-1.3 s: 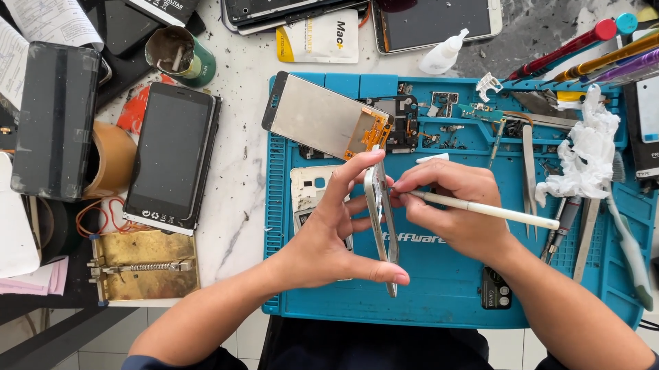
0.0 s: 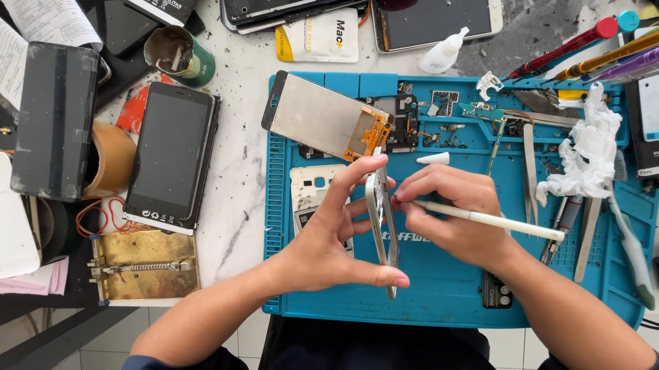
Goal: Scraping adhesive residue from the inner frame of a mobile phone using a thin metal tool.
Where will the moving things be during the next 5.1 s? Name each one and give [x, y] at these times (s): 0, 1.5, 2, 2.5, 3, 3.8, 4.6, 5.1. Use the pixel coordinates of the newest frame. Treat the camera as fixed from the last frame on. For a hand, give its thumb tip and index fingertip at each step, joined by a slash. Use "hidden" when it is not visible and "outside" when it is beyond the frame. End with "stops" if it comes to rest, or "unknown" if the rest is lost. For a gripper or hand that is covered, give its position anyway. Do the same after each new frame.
silver phone inner frame: [383, 222] [382, 218] [377, 210] [389, 221] [385, 216] [383, 215] [391, 224] [358, 230]
white-handled craft knife: [482, 218] [454, 271] [455, 225] [465, 233] [472, 227] [461, 229] [455, 240] [491, 209]
left hand: [398, 284]/[385, 164] [402, 296]/[384, 175] [399, 282]/[370, 170] [403, 294]/[394, 195] [400, 291]/[387, 185] [400, 288]/[384, 181] [406, 294]/[398, 196] [361, 230]/[382, 143]
right hand: [403, 203]/[399, 200] [384, 222]/[399, 221] [398, 200]/[399, 187] [398, 202]/[406, 193] [409, 195]/[417, 186] [404, 197]/[416, 182] [429, 193]/[423, 190] [442, 166]/[459, 164]

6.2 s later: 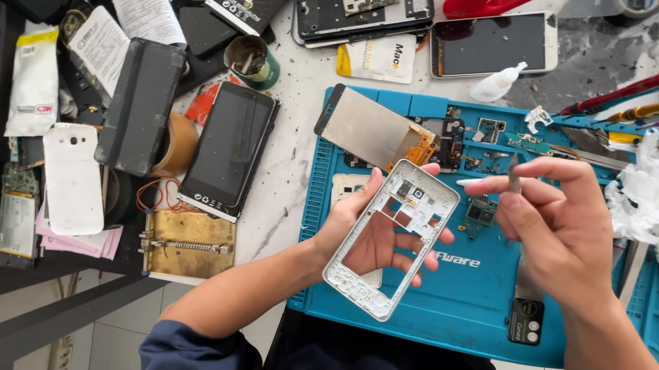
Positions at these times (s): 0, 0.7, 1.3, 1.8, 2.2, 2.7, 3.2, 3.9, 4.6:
silver phone inner frame: [391, 241] [417, 226] [424, 237] [422, 237] [421, 237] [418, 237] [419, 233] [417, 233] [422, 221]
white-handled craft knife: [514, 190] [483, 204] [460, 215] [464, 223] [454, 222] [452, 231] [450, 226] [447, 227] [453, 229]
left hand: [378, 167]/[438, 169] [390, 178]/[424, 153] [399, 180]/[437, 169] [398, 180]/[437, 168] [397, 181]/[438, 168] [396, 178]/[435, 168] [396, 175]/[438, 164] [395, 175]/[437, 167] [392, 169]/[434, 153]
right hand: [511, 195]/[520, 175] [441, 214]/[431, 197] [423, 211]/[420, 202] [415, 216]/[411, 207] [418, 215]/[410, 208] [411, 228]/[405, 221] [411, 220]/[400, 210] [411, 218]/[399, 207] [415, 225]/[404, 209]

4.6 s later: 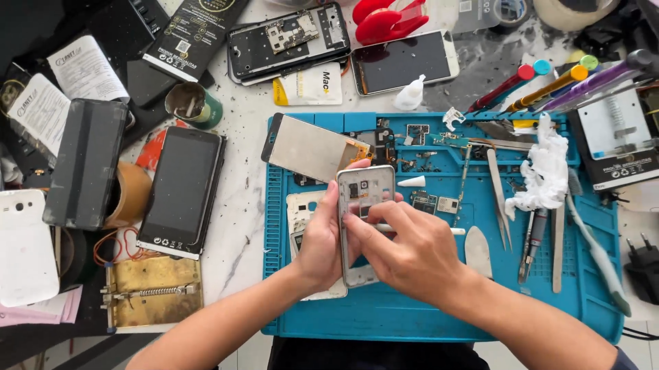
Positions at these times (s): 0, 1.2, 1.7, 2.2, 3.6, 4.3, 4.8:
silver phone inner frame: [368, 226] [370, 206] [363, 203] [364, 208] [362, 209] stops
white-handled craft knife: [393, 228] [415, 234] [412, 240] [400, 236] [407, 235] [417, 235] [415, 237]
left hand: [332, 183]/[368, 163] [321, 183]/[384, 146] [311, 173]/[376, 145] [320, 170]/[379, 145] [323, 172]/[382, 151] [324, 173]/[383, 152] [325, 171]/[379, 160]
right hand: [360, 230]/[348, 218] [358, 239]/[345, 228] [358, 243]/[351, 232] [359, 229]/[349, 227] [361, 236]/[359, 236] [363, 243]/[360, 241] [361, 243]/[363, 242]

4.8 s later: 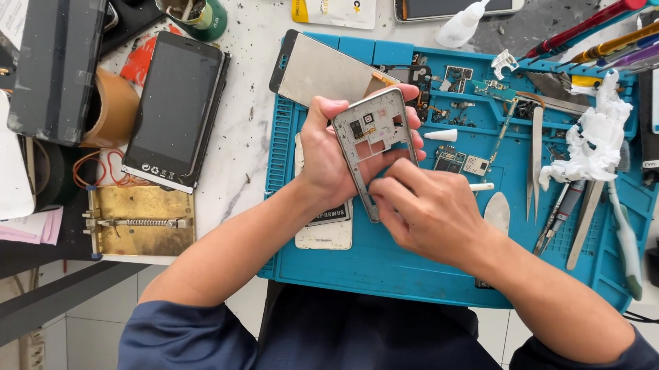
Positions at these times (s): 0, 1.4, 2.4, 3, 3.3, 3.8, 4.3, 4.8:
white-handled craft knife: [438, 192] [437, 189] [440, 188] [441, 190] [444, 194] [449, 185] [446, 190] [459, 190]
left hand: [347, 103]/[414, 97] [344, 102]/[413, 94] [344, 102]/[413, 94] [346, 103]/[415, 96] [346, 102]/[417, 97] [359, 100]/[432, 98] [362, 97]/[437, 94] [368, 87]/[435, 77]
right hand: [375, 193]/[377, 192] [375, 194]/[377, 194] [379, 204]/[382, 207] [380, 212]/[379, 215] [380, 212]/[382, 214] [389, 212]/[389, 217] [405, 208]/[382, 213] [409, 208]/[395, 213]

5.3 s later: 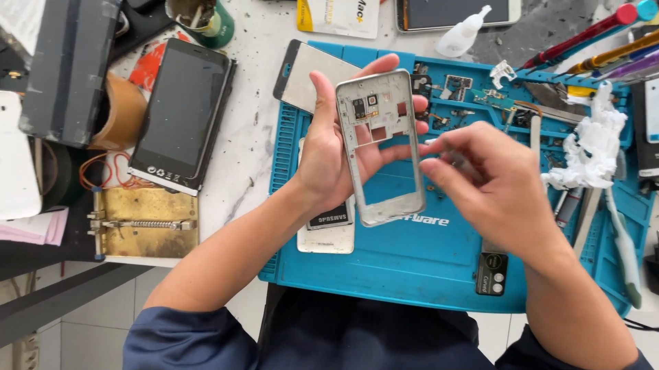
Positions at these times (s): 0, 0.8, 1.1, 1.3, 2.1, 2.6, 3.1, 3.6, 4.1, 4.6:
silver phone inner frame: [380, 148] [379, 128] [389, 115] [407, 141] [432, 165] [435, 165] stops
white-handled craft knife: [463, 164] [461, 162] [452, 167] [452, 171] [451, 189] [451, 193] stops
left hand: [313, 74]/[398, 61] [284, 74]/[369, 32] [336, 82]/[434, 125] [391, 107]/[434, 128] [421, 150]/[452, 157] [422, 152]/[452, 147] [425, 156]/[459, 143] stops
right hand: [425, 164]/[429, 156] [425, 165]/[439, 157] [414, 169]/[425, 165] [416, 196]/[400, 181] [375, 190]/[370, 193] [375, 187]/[373, 188] [376, 189]/[374, 195] [382, 188]/[377, 195] [383, 187]/[374, 192] [383, 188]/[380, 198]

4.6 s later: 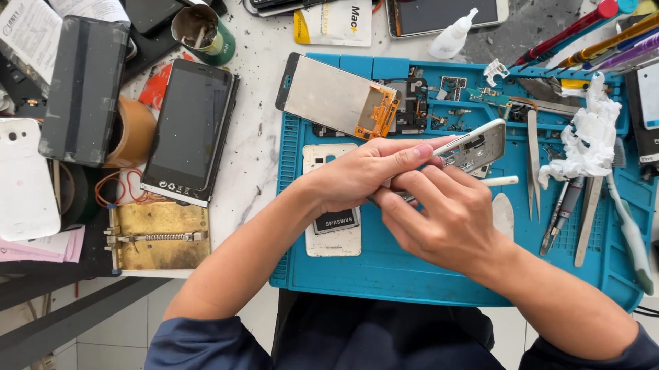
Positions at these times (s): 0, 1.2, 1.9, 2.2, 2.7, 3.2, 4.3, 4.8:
silver phone inner frame: [441, 163] [441, 163] [440, 163] [440, 162] [430, 133] [386, 103] [403, 99] [391, 103]
white-handled craft knife: [457, 188] [459, 187] [457, 188] [457, 187] [485, 179] [464, 175] [457, 179] [453, 183]
left hand: [427, 154]/[457, 144] [425, 154]/[454, 143] [424, 151]/[453, 143] [421, 150]/[452, 142] [386, 116]/[435, 114] [341, 141]/[400, 96] [373, 169]/[392, 91] [366, 160]/[370, 91]
right hand: [387, 187]/[385, 197] [387, 187]/[388, 199] [388, 186]/[389, 198] [387, 187]/[385, 194] [404, 185]/[411, 194] [399, 186]/[401, 182] [390, 191]/[394, 185] [389, 188]/[393, 184]

